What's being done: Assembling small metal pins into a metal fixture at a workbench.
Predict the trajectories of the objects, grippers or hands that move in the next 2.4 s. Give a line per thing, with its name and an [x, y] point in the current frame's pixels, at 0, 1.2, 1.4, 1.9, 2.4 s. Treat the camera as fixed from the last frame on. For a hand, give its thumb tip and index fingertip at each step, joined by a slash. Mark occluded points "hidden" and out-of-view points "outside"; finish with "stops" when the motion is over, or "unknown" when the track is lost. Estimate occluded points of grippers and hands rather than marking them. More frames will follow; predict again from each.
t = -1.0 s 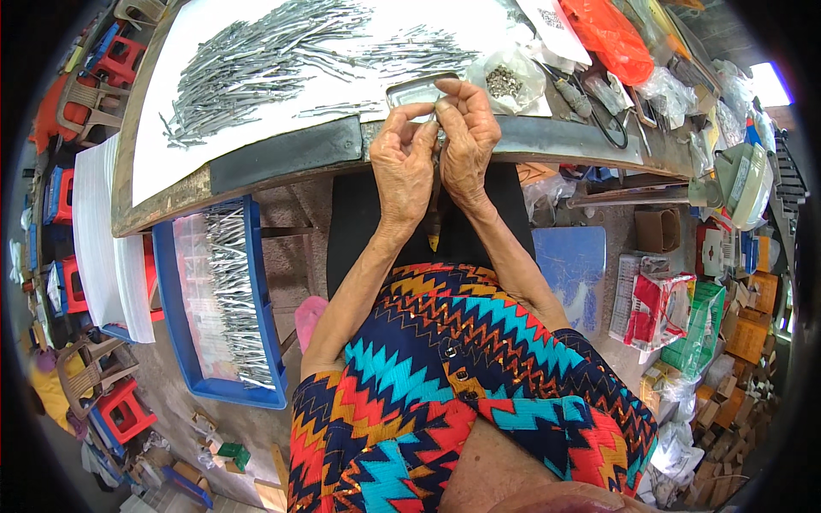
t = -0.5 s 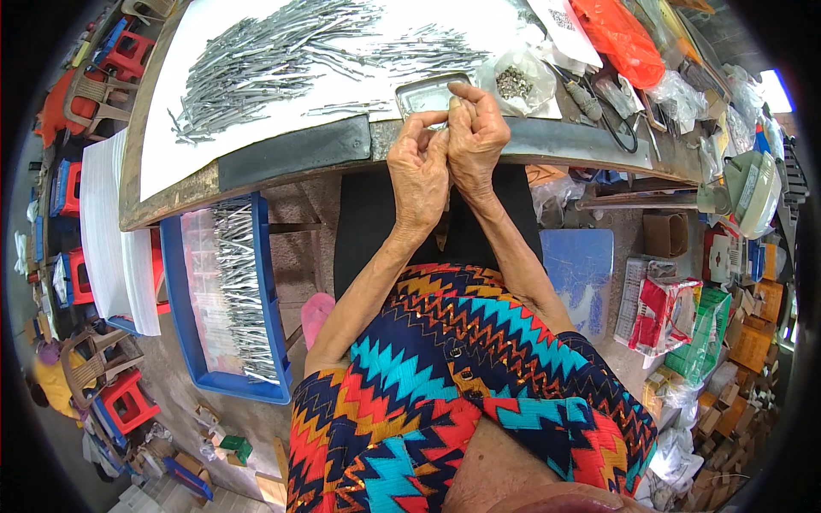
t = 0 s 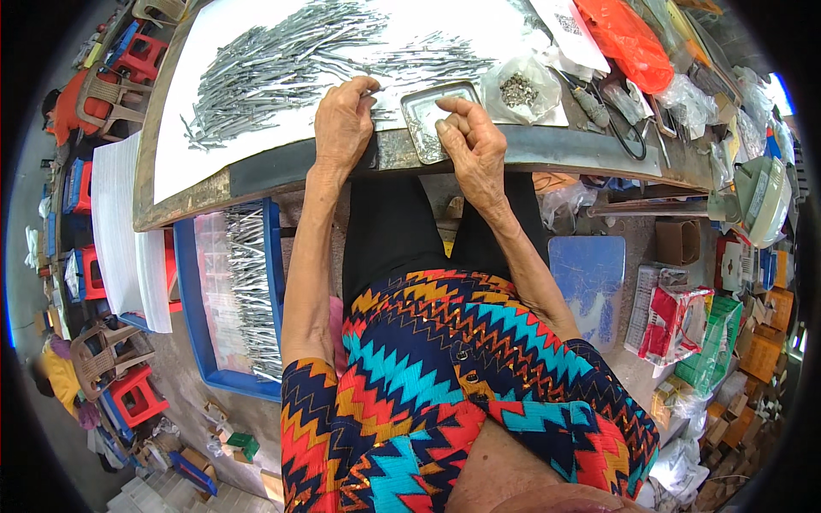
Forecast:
thin gray metal strip: hidden hidden hidden [372, 72] [358, 42]
left hand: [369, 101]/[374, 87] [351, 86]/[359, 78] [351, 86]/[360, 78] [368, 75]/[374, 73] [373, 43]/[372, 39]
right hand: [440, 125]/[442, 108] [456, 128]/[453, 113] [459, 128]/[454, 115] [465, 125]/[458, 113] [458, 119]/[456, 111]

